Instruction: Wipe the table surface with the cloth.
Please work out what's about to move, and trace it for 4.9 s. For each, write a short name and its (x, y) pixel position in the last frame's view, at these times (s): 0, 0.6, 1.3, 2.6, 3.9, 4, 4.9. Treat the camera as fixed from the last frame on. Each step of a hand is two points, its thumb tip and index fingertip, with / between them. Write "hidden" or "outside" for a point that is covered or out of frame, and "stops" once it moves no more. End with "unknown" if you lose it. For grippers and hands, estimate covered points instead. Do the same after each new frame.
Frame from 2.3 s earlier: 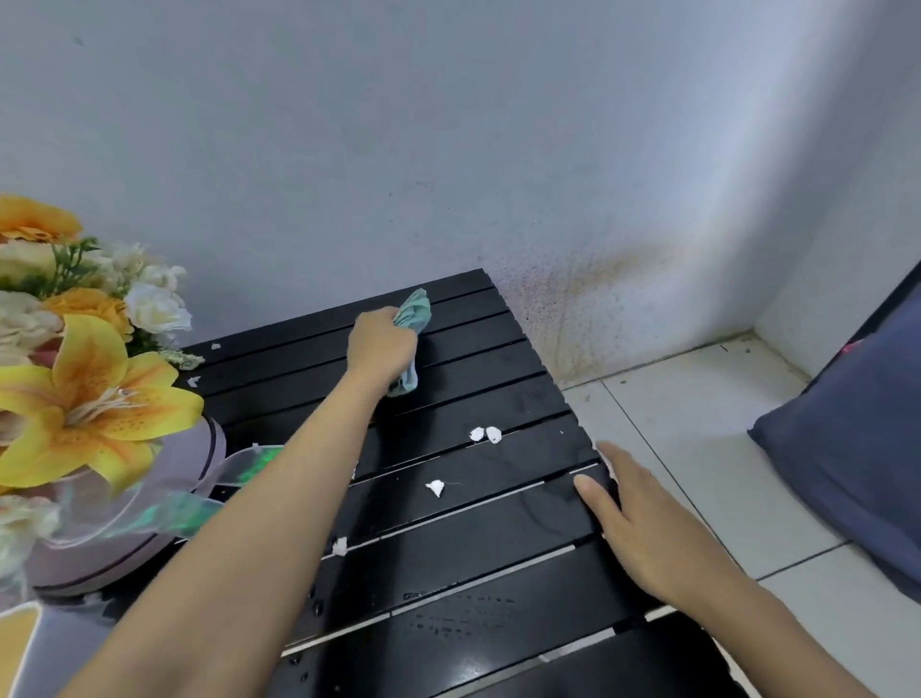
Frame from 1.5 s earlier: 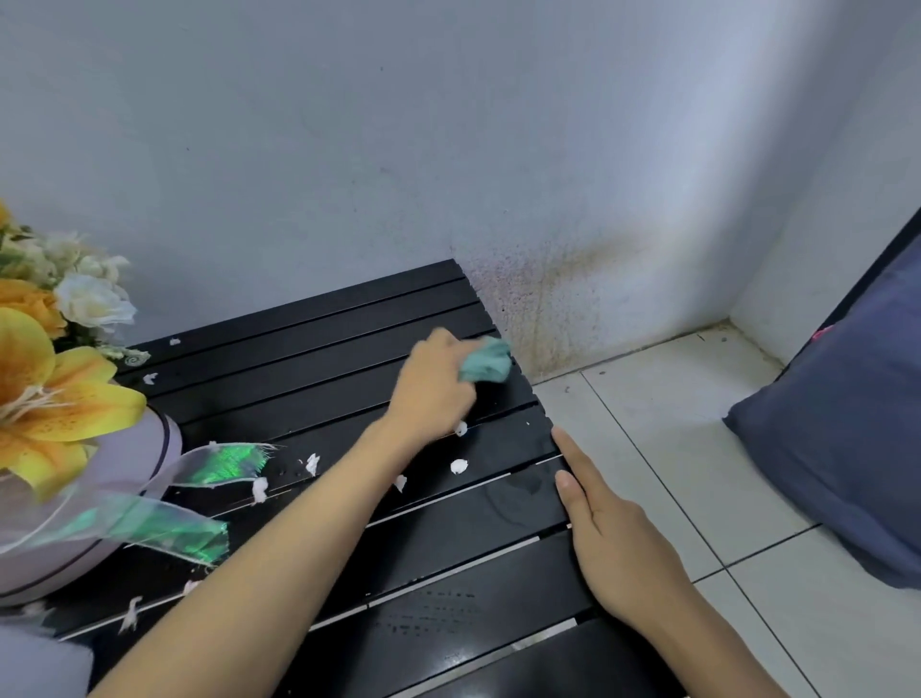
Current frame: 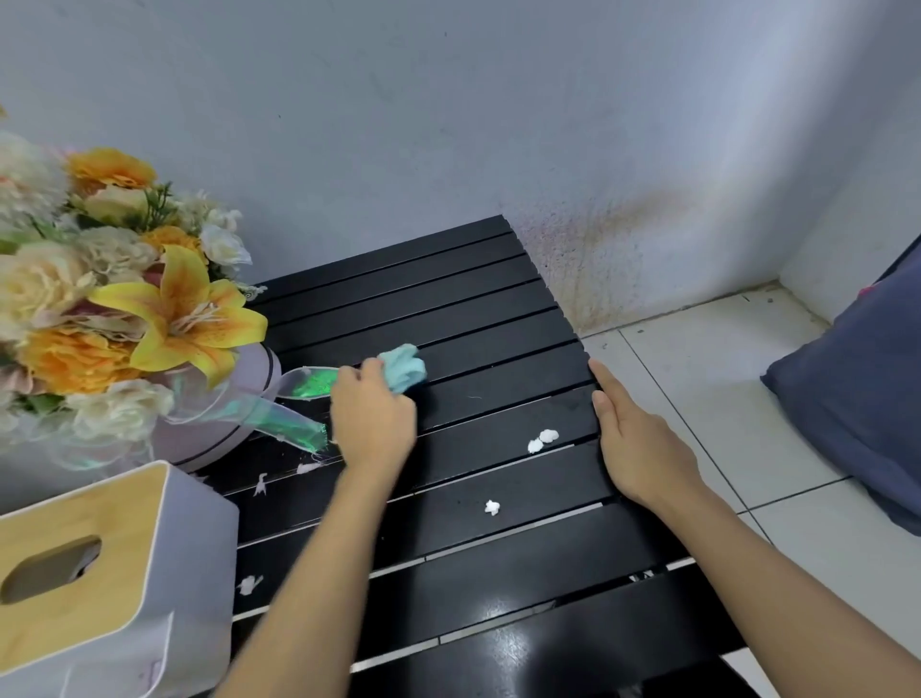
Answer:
mint green cloth: (400, 368) (454, 414) (569, 465) (610, 538) (646, 597) (597, 533) outside
left hand: (383, 406)/(381, 381) (440, 454)/(432, 423) (538, 485)/(557, 427) (607, 549)/(600, 537) (640, 592)/(645, 610) (588, 523)/(589, 559) outside/(732, 669)
right hand: (603, 391)/(592, 356) (604, 390)/(594, 359) (602, 392)/(592, 358) (685, 514)/(655, 472) (672, 528)/(658, 481) stops

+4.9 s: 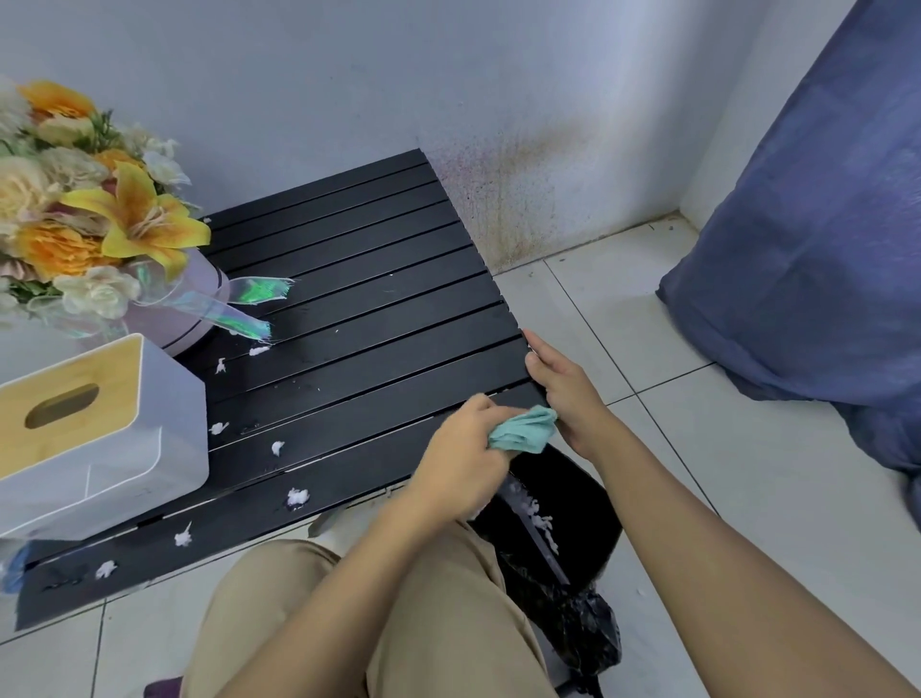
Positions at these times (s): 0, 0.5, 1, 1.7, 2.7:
mint green cloth: (522, 430) (493, 361) (438, 416) (325, 400) (281, 428)
left hand: (515, 439)/(537, 421) (467, 392)/(487, 345) (450, 423)/(457, 424) (327, 394)/(313, 362) (161, 321)/(100, 287)
right hand: (525, 359)/(521, 334) (525, 358)/(521, 333) (524, 358)/(516, 334) (340, 403)/(347, 366) (271, 352)/(294, 322)

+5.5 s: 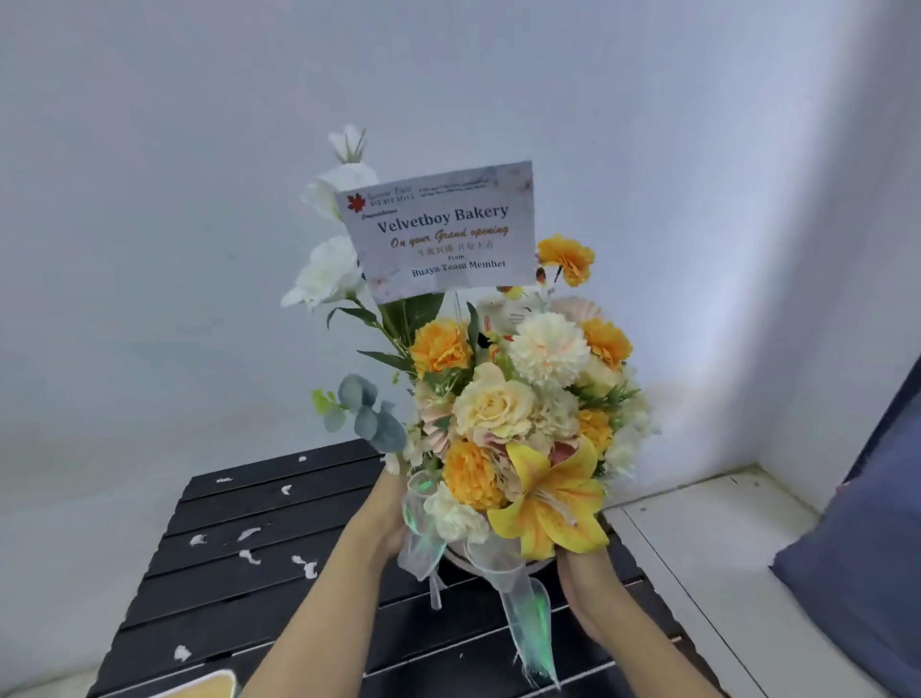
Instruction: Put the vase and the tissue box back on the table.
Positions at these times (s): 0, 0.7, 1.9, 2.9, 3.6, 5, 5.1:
vase of flowers: (497, 425) (472, 377) (471, 376) stops
white tissue box with wooden lid: (194, 688) (194, 688) (194, 688) outside (495, 603) (546, 535) (546, 535)
left hand: (424, 451)/(454, 464) (425, 416)/(445, 429) (411, 471)/(423, 485) outside (439, 671)/outside outside outside
right hand: (542, 496)/(534, 494) (524, 423)/(508, 418) (533, 493)/(532, 487) outside (611, 654)/(580, 685) outside outside

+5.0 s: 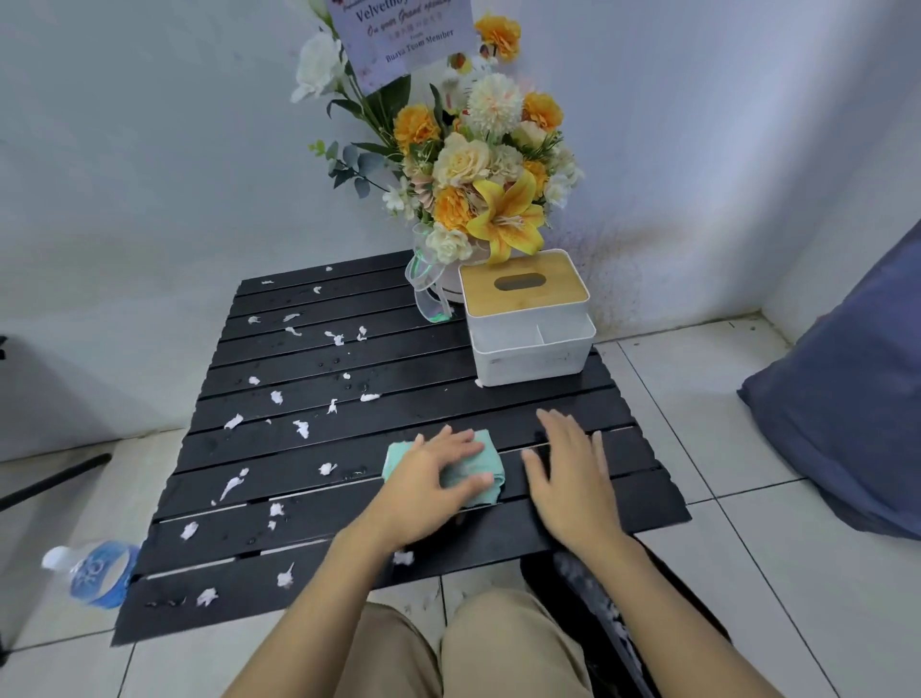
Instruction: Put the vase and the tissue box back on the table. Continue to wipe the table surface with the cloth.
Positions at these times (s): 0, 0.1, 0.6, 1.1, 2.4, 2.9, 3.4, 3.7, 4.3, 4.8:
mint green cloth: (463, 463) (463, 465) (459, 444) (310, 377) (261, 272) (313, 266) (352, 261) (368, 266) (340, 273) (369, 273)
left hand: (489, 472)/(485, 439) (487, 495)/(482, 437) (460, 456)/(469, 423) (299, 350)/(313, 349) (249, 281)/(247, 281) (297, 279)/(300, 273) (327, 263)/(338, 264) (351, 273)/(357, 275) (336, 273)/(332, 275) (354, 283)/(355, 279)
right hand: (532, 445)/(542, 409) (522, 454)/(533, 417) (521, 453)/(529, 416) (382, 343)/(380, 315) (368, 312)/(382, 295) (368, 314)/(382, 296) (369, 315)/(384, 295) (368, 314)/(390, 291) (368, 313)/(389, 290) (381, 309)/(391, 292)

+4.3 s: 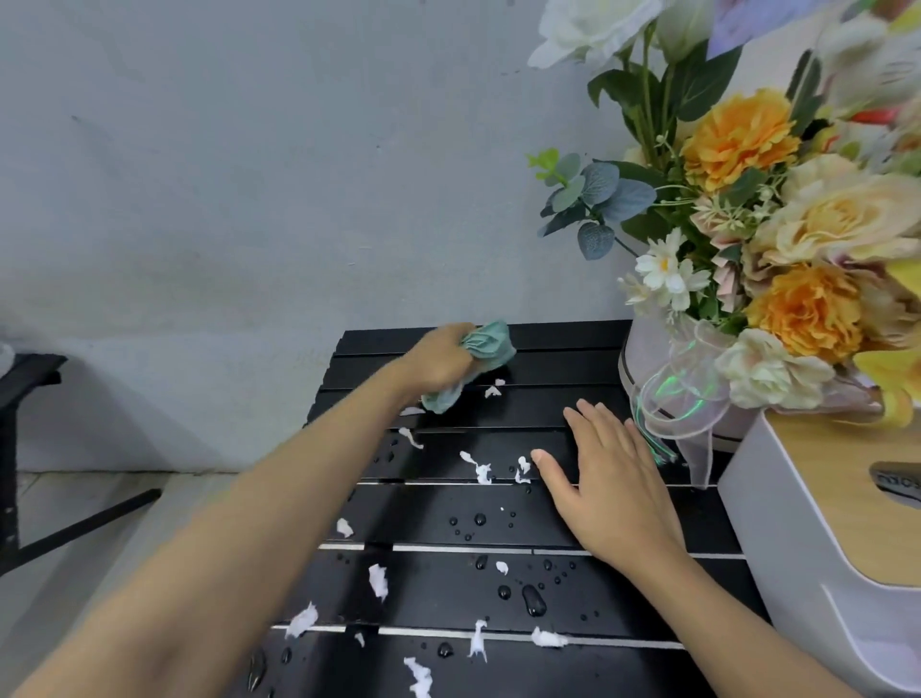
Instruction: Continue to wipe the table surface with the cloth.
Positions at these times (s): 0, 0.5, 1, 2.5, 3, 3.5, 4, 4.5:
mint green cloth: (484, 350) (523, 354) (489, 365) (436, 330) (492, 342) (451, 356) (428, 359) (457, 350)
left hand: (482, 353)/(477, 356) (504, 371)/(505, 362) (466, 388)/(468, 371) (413, 361)/(413, 350) (466, 355)/(476, 329) (426, 374)/(440, 359) (414, 375)/(427, 385) (430, 380)/(448, 357)
right hand: (541, 445)/(568, 399) (561, 438)/(569, 402) (562, 440)/(571, 401) (573, 439)/(572, 401) (597, 510)/(619, 458) (599, 511)/(619, 462) (614, 510)/(619, 463) (612, 515)/(618, 467)

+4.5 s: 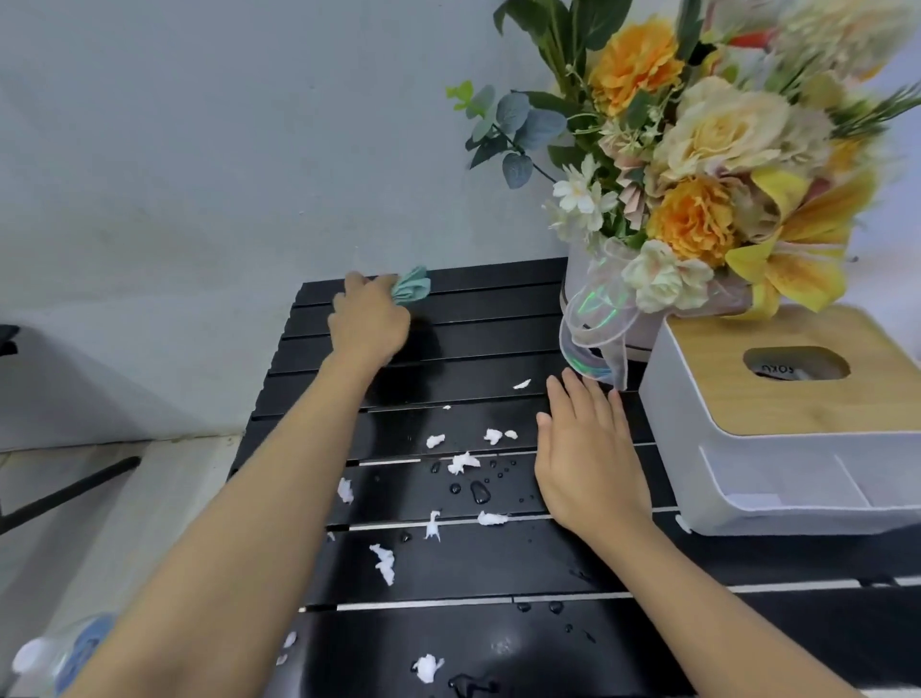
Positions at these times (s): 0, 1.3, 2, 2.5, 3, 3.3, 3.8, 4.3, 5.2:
mint green cloth: (409, 288) (507, 359) (539, 453) (575, 519) (607, 544) (500, 577) (570, 657) outside (738, 596)
left hand: (385, 316)/(401, 296) (473, 381)/(501, 335) (532, 460)/(550, 460) (561, 567)/(563, 508) (582, 588)/(591, 518) (488, 589)/(482, 640) (577, 664)/outside outside (715, 659)/(688, 575)
right hand: (548, 416)/(557, 379) (578, 535)/(589, 476) (580, 533)/(589, 475) outside/(687, 605) (720, 689)/(689, 606) outside/(809, 649) outside/(857, 643) outside/(901, 650) outside

